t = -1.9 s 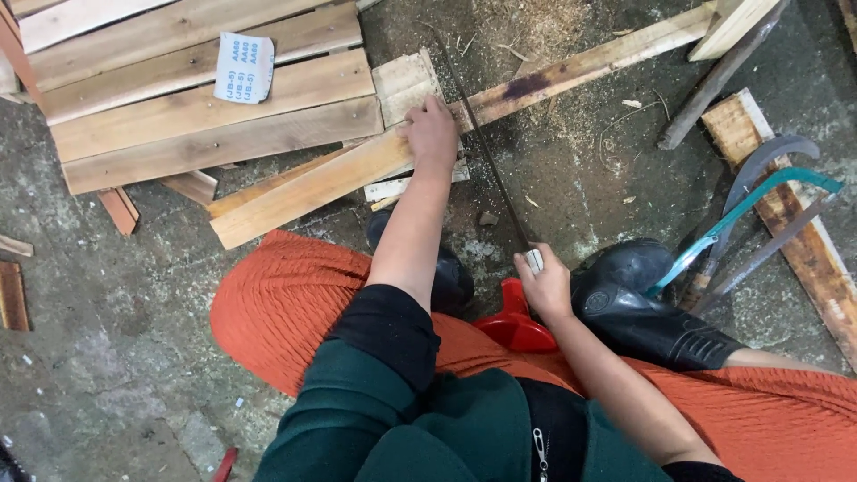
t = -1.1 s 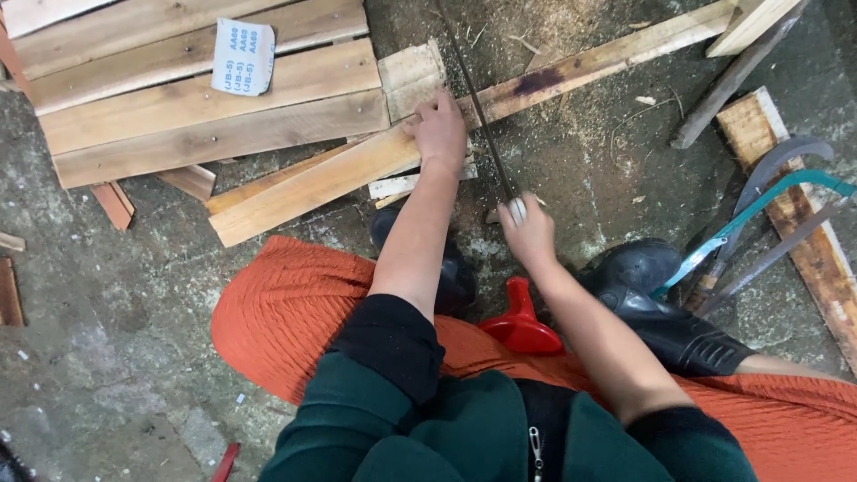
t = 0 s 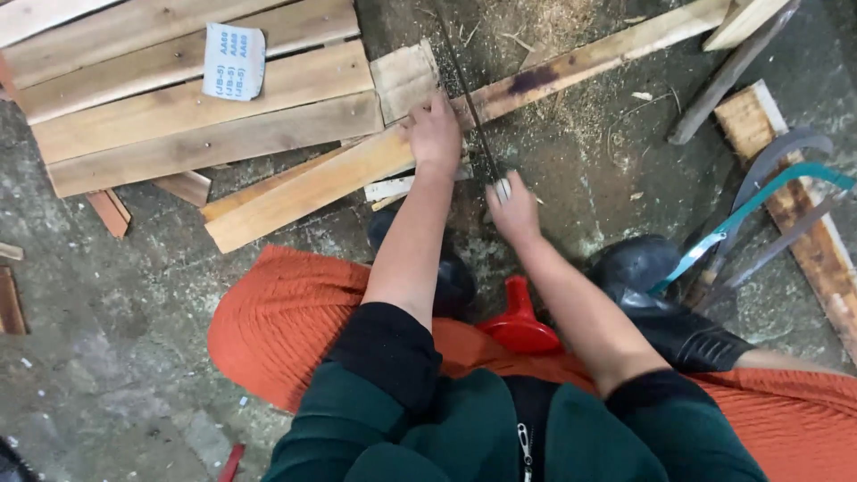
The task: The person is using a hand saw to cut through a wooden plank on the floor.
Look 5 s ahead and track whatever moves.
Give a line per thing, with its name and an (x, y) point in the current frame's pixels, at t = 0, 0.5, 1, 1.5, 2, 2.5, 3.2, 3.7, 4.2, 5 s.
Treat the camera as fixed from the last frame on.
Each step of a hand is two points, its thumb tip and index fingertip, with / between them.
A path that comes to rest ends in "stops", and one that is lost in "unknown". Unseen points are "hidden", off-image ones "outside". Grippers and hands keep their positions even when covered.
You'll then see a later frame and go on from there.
hand saw: (469, 102) (490, 166) (479, 157) (480, 153) (482, 135) (486, 130) (471, 149) (466, 133) (473, 155) (473, 157)
long wooden plank with dark stain: (475, 106) (472, 114) (472, 114) (472, 114) (472, 114) (472, 114) (457, 109) (458, 105) stops
short light wooden plank: (319, 187) (306, 169) (306, 169) (306, 169) (306, 169) (306, 169) (303, 183) stops
left hand: (441, 115)/(435, 103) (403, 123)/(393, 76) (255, 179)/(277, 165) (276, 182)/(287, 177) (248, 165)/(252, 152) (244, 105)/(229, 67) (426, 129)/(412, 111) (417, 123)/(412, 109) (419, 125)/(417, 103) (420, 123)/(420, 102)
right hand: (488, 189)/(502, 179) (511, 262)/(523, 248) (501, 272)/(515, 263) (495, 262)/(511, 251) (501, 254)/(518, 240) (501, 241)/(513, 231) (491, 247)/(503, 238) (494, 240)/(507, 236) (497, 267)/(511, 260) (503, 279)/(509, 266)

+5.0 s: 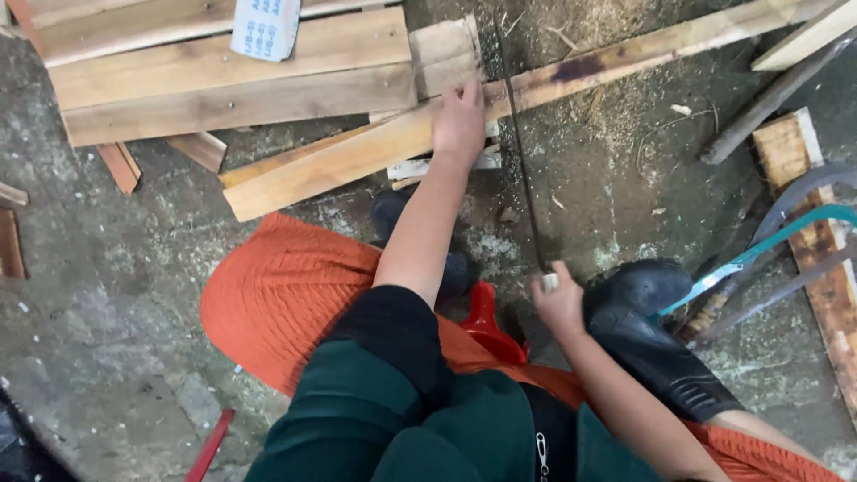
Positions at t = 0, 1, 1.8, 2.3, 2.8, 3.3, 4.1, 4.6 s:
hand saw: (521, 154) (500, 84) (503, 110) (498, 95) (500, 81) (498, 57) (519, 161) (503, 109)
right hand: (538, 282)/(545, 270) (517, 184)/(531, 168) (520, 231)/(530, 225) (514, 209)/(527, 196) (508, 183)/(518, 177) (506, 160)/(521, 151) (535, 272)/(546, 261) (517, 221)/(533, 204)

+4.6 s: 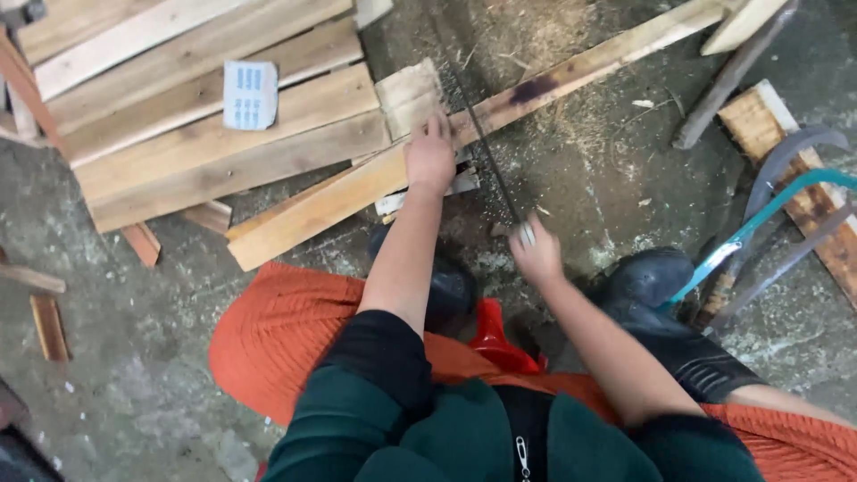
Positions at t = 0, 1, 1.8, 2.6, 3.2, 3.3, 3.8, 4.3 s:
hand saw: (479, 134) (474, 106) (496, 158) (486, 133) (475, 124) (483, 128) (724, 203) (770, 212)
short light wooden plank: (332, 202) (341, 202) (352, 203) (359, 208) (362, 210) (366, 208) (368, 225) (366, 238)
right hand: (510, 236)/(523, 219) (501, 188)/(513, 175) (524, 258)/(540, 240) (512, 222)/(526, 202) (501, 199)/(514, 182) (508, 214)/(517, 199) (668, 347)/(717, 338) (669, 370)/(681, 355)

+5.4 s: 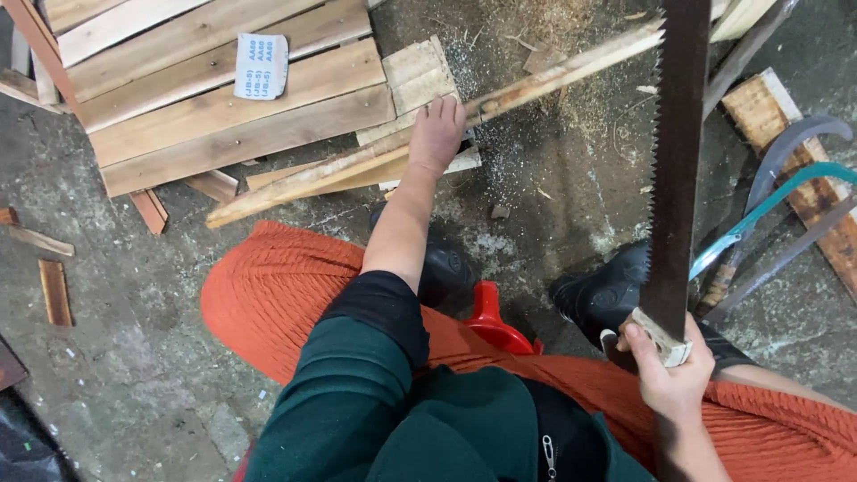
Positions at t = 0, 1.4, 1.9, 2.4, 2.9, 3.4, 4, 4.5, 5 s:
hand saw: (676, 161) (658, 162) (579, 156) (528, 162) (512, 140) (498, 144) (500, 139) stops
left hand: (454, 121)/(452, 111) (467, 142)/(447, 104) (464, 144)/(445, 98) (449, 129)/(448, 108) (439, 121)/(440, 104) (434, 124)/(438, 98) (441, 129)/(443, 120) (451, 115)/(453, 110) (450, 118)/(455, 110)
right hand: (632, 330)/(641, 319) (627, 326)/(635, 317) (593, 304)/(606, 283) (556, 276)/(565, 278) (540, 251)/(545, 248) (532, 247)/(539, 238) (524, 241)/(539, 228) (529, 236)/(540, 226) (535, 239)/(543, 232)

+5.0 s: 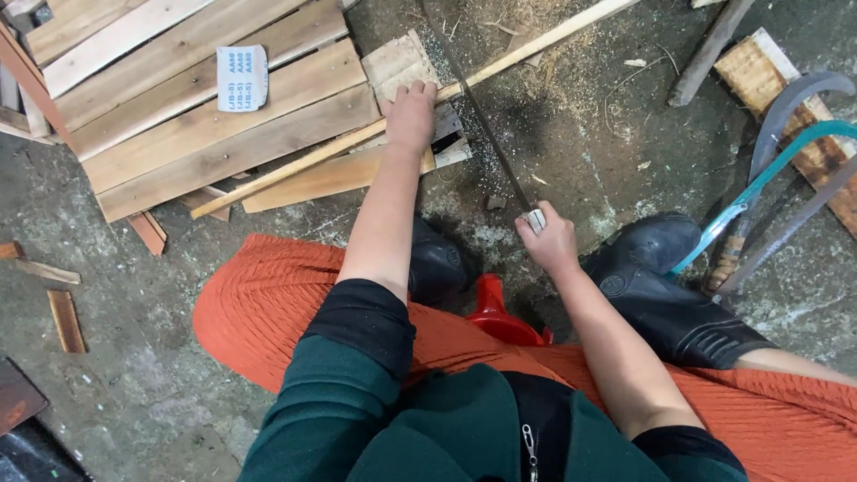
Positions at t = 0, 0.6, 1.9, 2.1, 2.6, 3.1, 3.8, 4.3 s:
hand saw: (479, 118) (483, 124) (474, 116) (483, 121) (474, 111) (476, 112) (467, 104) (467, 105)
long wooden plank with dark stain: (442, 94) (447, 97) (455, 104) stops
right hand: (522, 222)/(530, 214) (525, 234)/(544, 216) (517, 214)/(528, 199) (527, 224)/(535, 221) (512, 198)/(521, 184) (510, 193)/(522, 183) (501, 185)/(512, 179) (500, 187)/(512, 177)

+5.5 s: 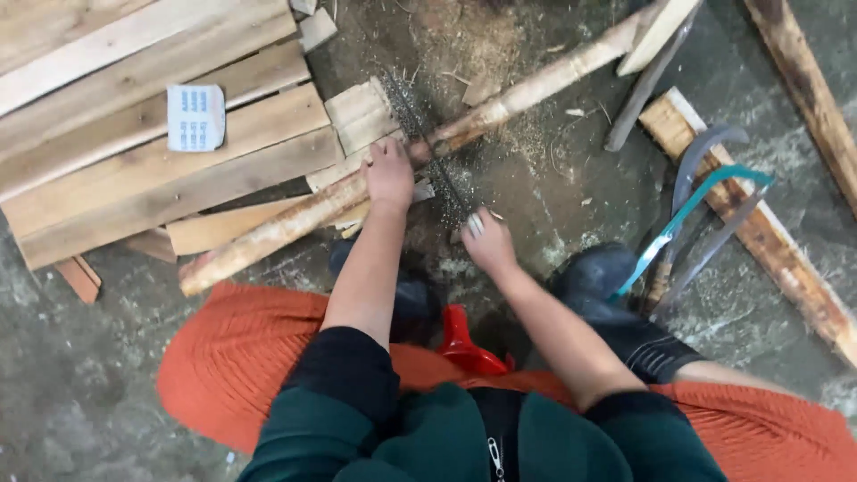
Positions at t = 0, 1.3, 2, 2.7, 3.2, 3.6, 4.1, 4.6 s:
hand saw: (433, 154) (457, 198) (452, 171) (432, 138) (439, 143) (442, 155) (465, 185) (469, 189)
long wooden plank with dark stain: (426, 147) (427, 152) (428, 143) (427, 143) (428, 140) (428, 139) (427, 143) (412, 135)
left hand: (400, 163)/(395, 149) (405, 159)/(401, 153) (400, 158)/(400, 143) (399, 157)/(399, 140) (402, 154)/(400, 139) (399, 152)/(400, 141) (402, 148)/(402, 148) (385, 135)/(388, 140)
right hand: (462, 229)/(471, 221) (501, 295)/(512, 280) (498, 260)/(506, 251) (465, 216)/(476, 208) (468, 239)/(479, 228) (483, 252)/(492, 241) (502, 283)/(521, 266) (516, 292)/(534, 278)

